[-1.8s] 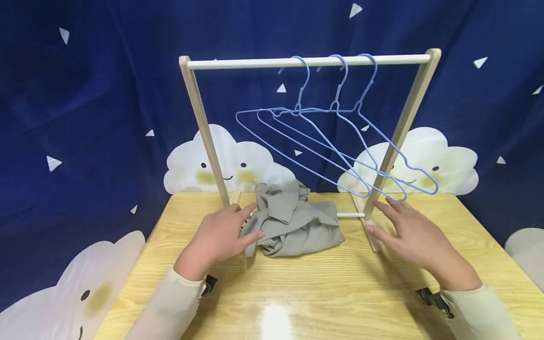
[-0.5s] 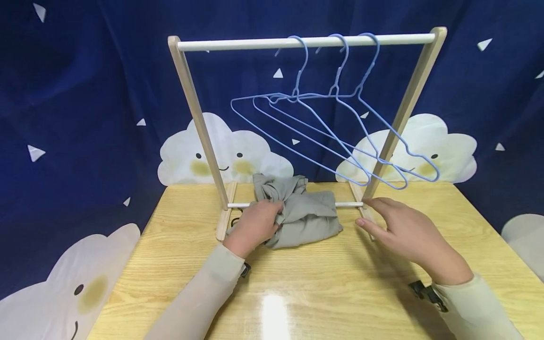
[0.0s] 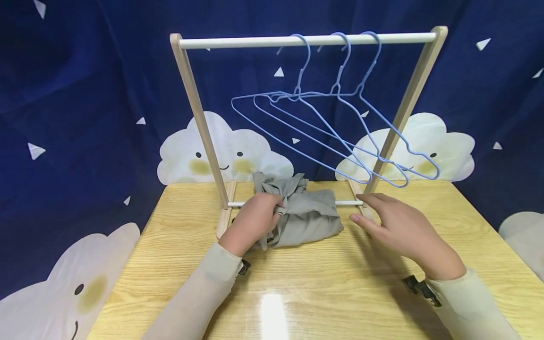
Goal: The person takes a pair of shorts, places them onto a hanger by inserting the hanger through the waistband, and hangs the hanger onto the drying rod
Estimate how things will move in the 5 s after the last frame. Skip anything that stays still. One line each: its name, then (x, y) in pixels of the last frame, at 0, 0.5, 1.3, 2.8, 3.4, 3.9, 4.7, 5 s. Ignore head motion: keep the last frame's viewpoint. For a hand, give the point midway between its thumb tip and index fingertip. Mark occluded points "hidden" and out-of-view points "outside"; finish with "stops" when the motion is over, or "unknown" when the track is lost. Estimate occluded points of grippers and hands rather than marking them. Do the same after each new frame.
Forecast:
gray drawstring shorts: (295, 212) (296, 217) (293, 219) (296, 240) (295, 249) (295, 248) (295, 243) (296, 241)
left hand: (280, 212) (291, 215) (294, 252) (290, 229) (300, 193) (293, 197) (269, 195) (260, 195)
right hand: (356, 204) (333, 196) (323, 190) (306, 187) (302, 195) (312, 191) (341, 179) (351, 174)

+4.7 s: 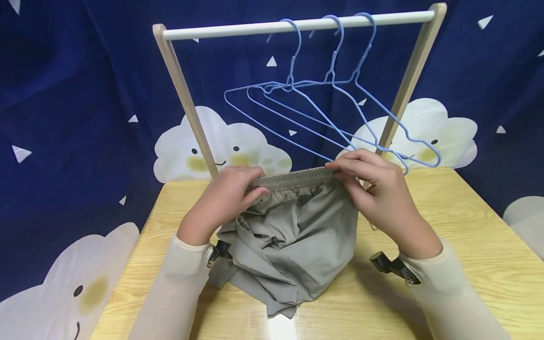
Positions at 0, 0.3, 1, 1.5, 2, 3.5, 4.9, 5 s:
gray drawstring shorts: (292, 238) (292, 236) (292, 234) (294, 235) (289, 229) (293, 233) (292, 245) (295, 258)
left hand: (265, 190) (255, 191) (231, 196) (218, 189) (209, 161) (209, 178) (225, 181) (226, 185)
right hand: (337, 171) (348, 166) (372, 163) (398, 154) (396, 155) (389, 177) (351, 180) (342, 192)

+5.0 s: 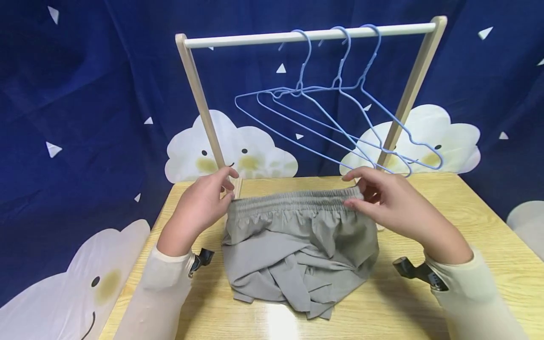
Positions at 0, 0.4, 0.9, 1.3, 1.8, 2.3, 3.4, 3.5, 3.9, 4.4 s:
gray drawstring shorts: (300, 248) (300, 248) (300, 248) (315, 262) (317, 263) (312, 262) (338, 268) (343, 269) (326, 246) (300, 227)
left hand: (237, 184) (250, 192) (330, 212) (357, 214) (363, 219) (351, 213) (318, 189) (328, 191) (322, 169) (239, 143)
right hand: (348, 192) (346, 202) (367, 192) (385, 186) (394, 181) (391, 179) (374, 186) (360, 187) (341, 212) (348, 201)

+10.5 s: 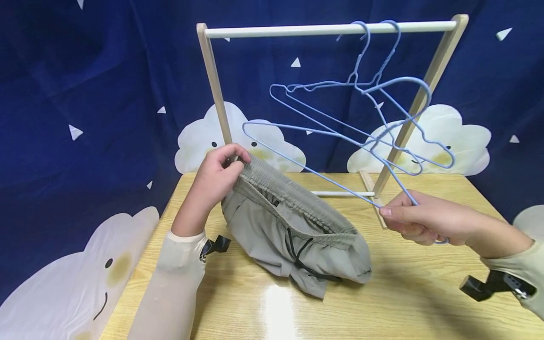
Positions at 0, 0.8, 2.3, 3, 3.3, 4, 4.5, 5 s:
gray drawstring shorts: (292, 231) (292, 235) (296, 244) (295, 242) (291, 240) (291, 239) (288, 237) (284, 239)
blue wire hanger: (352, 163) (347, 208) (323, 213) (309, 210) (304, 207) (304, 205) (300, 197) (302, 200)
left hand: (246, 162) (255, 167) (302, 198) (308, 195) (303, 192) (301, 193) (295, 185) (298, 184)
right hand: (399, 221) (404, 251) (377, 250) (353, 244) (344, 241) (353, 214) (345, 190) (303, 228)

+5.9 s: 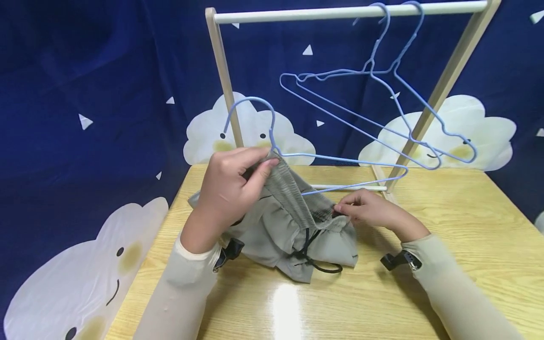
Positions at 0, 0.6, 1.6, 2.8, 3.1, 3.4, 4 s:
gray drawstring shorts: (280, 222) (276, 220) (276, 224) (287, 220) (287, 218) (291, 221) (304, 231)
blue wire hanger: (287, 178) (281, 175) (281, 178) (276, 177) (278, 180) (287, 183) (315, 201)
left hand: (278, 160) (273, 157) (276, 159) (259, 166) (264, 171) (273, 176) (313, 188)
right hand: (339, 213) (348, 220) (334, 234) (377, 193) (377, 181) (367, 181) (343, 186)

